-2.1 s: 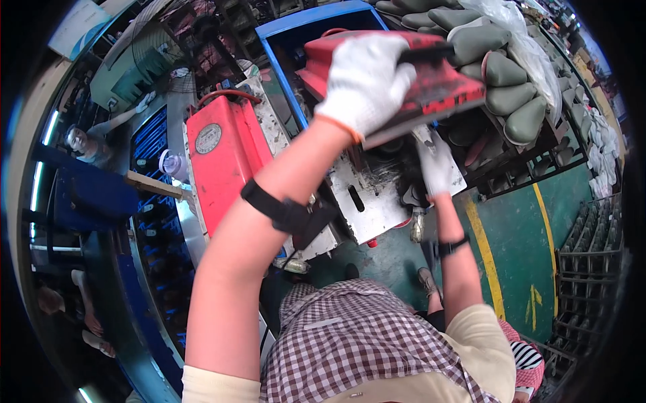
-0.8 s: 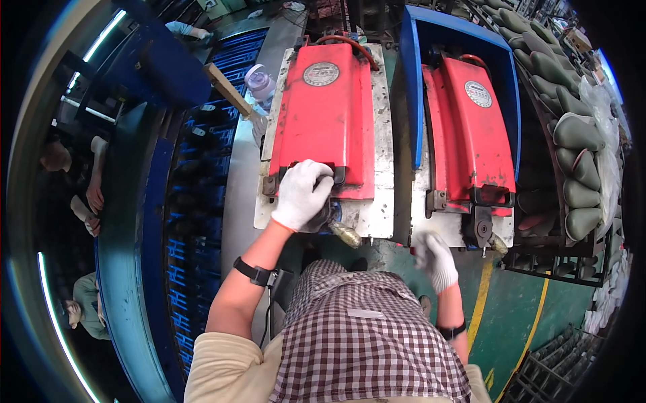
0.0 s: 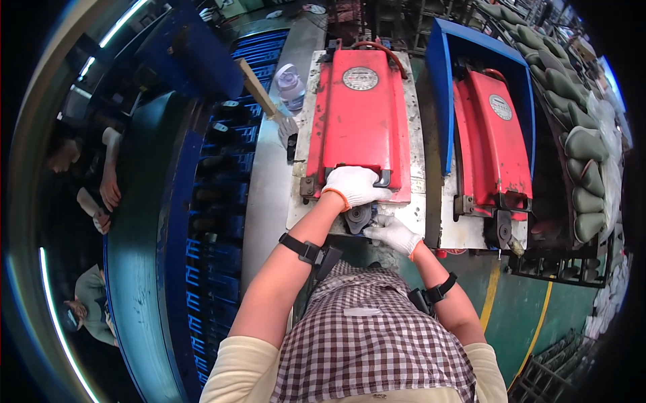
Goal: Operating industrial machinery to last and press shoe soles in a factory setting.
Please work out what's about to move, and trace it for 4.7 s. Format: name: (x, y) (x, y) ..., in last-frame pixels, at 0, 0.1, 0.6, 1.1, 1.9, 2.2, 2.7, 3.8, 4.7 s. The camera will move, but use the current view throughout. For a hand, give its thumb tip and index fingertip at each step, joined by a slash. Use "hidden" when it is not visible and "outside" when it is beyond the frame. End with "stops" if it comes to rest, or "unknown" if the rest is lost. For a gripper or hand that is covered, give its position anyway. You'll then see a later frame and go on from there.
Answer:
red press lid: (358, 121) (358, 121) (358, 121) (358, 121) (358, 121) (358, 121) (358, 121) (362, 121) (365, 99)
latch lever with taped handle: (382, 234) (381, 232) (382, 234) (382, 234) (383, 235) (382, 233) (381, 233) (362, 252) (334, 243)
left hand: (390, 198)/(368, 191) (389, 196)/(367, 190) (390, 197)/(370, 189) (392, 193)/(367, 188) (390, 194)/(368, 188) (390, 194)/(368, 188) (389, 194)/(369, 188) (390, 193)/(370, 188) (396, 107)/(389, 82)
right hand: (364, 231)/(367, 229) (364, 230)/(366, 228) (367, 226)/(368, 226) (366, 223)/(369, 225) (369, 223)/(370, 225) (368, 223)/(369, 225) (369, 223)/(370, 224) (353, 235)/(355, 242) (372, 186)/(372, 185)

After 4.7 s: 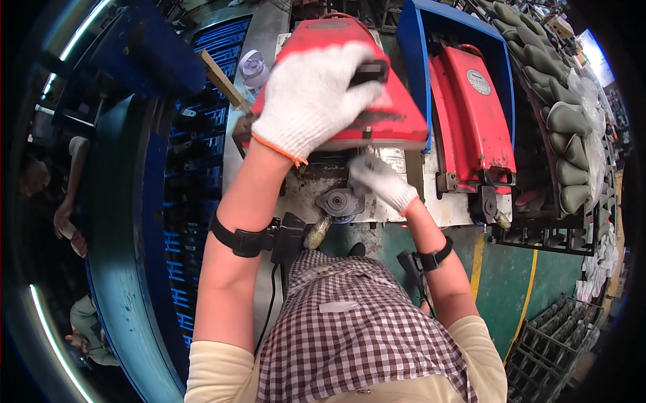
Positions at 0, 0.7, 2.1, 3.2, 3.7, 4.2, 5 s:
red press lid: (338, 81) (310, 36) stops
black shoe on last: hidden (335, 133) (239, 251) (185, 239) (185, 239) (185, 239) hidden
black shoe on last: hidden hidden hidden (200, 316) (211, 314) (207, 311) (326, 107)
left hand: (374, 87)/(365, 61) (269, 163)/(251, 137) (231, 253)/(219, 247) (238, 256)/(221, 254) (193, 321)/(186, 319) (208, 326)/(209, 321) (215, 144)/(179, 117)
right hand: (350, 171)/(349, 170) (357, 130)/(348, 123) (331, 187)/(332, 181) (332, 193)/(333, 189) (335, 191)/(337, 192) (332, 195)/(333, 192) (319, 119)/(335, 95)

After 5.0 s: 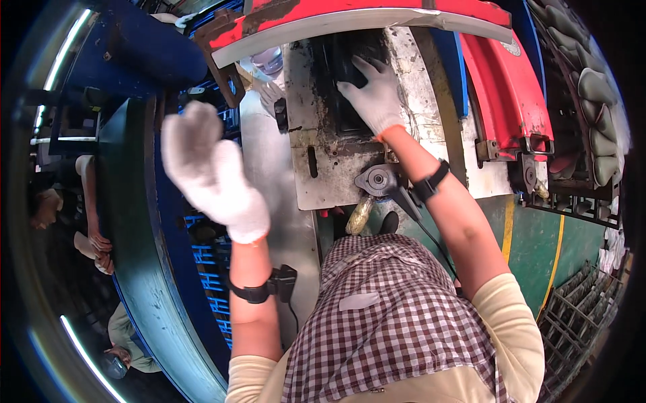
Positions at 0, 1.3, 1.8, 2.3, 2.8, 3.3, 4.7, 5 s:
red press lid: (508, 91) (508, 91) (508, 91) (508, 91) (501, 73) (535, 71) (522, 20) (522, 20)
red press lid: (353, 12) (355, 72) stops
latch lever with taped handle: (541, 191) (541, 191) (541, 191) (531, 191) (511, 199) hidden (518, 206) (518, 206)
latch lever with taped handle: (359, 216) (355, 217) (409, 196) stops
black shoe on last: hidden hidden hidden hidden hidden hidden (443, 207) (396, 219)
left hand: (228, 139)/(177, 116) (394, 151)/(375, 146) (392, 151)/(374, 146) (393, 131)/(385, 122) (520, 172)/(533, 148) (578, 122)/(592, 99) (383, 150)/(395, 138) (325, 165)/(331, 151)
right hand: (342, 88)/(355, 60) (367, 216)/(349, 215) (405, 196)/(395, 201) (537, 161)/(538, 157) (512, 194)/(518, 190) (512, 123)/(524, 112) (469, 217)/(432, 191) (444, 213)/(410, 196)

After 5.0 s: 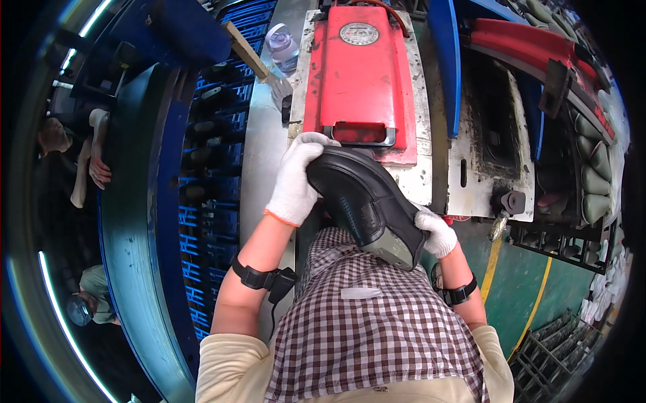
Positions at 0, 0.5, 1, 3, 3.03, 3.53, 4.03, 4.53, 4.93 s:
black shoe on last: (365, 199) (338, 220) (323, 224) (210, 213) stops
left hand: (314, 148)/(322, 139) (297, 175)/(304, 165) (284, 186)/(292, 173) (208, 208)/(210, 215) (210, 208)/(211, 215) (261, 185)/(254, 177) (387, 154)/(371, 148) (392, 157)/(367, 151) (393, 158)/(371, 150)
right hand: (418, 217)/(391, 200) (399, 228)/(377, 212) (391, 232)/(371, 216) (395, 187)/(395, 171) (395, 188)/(396, 171) (385, 184)/(387, 171) (371, 197)/(378, 183) (367, 189)/(369, 192) (369, 190)/(370, 192)

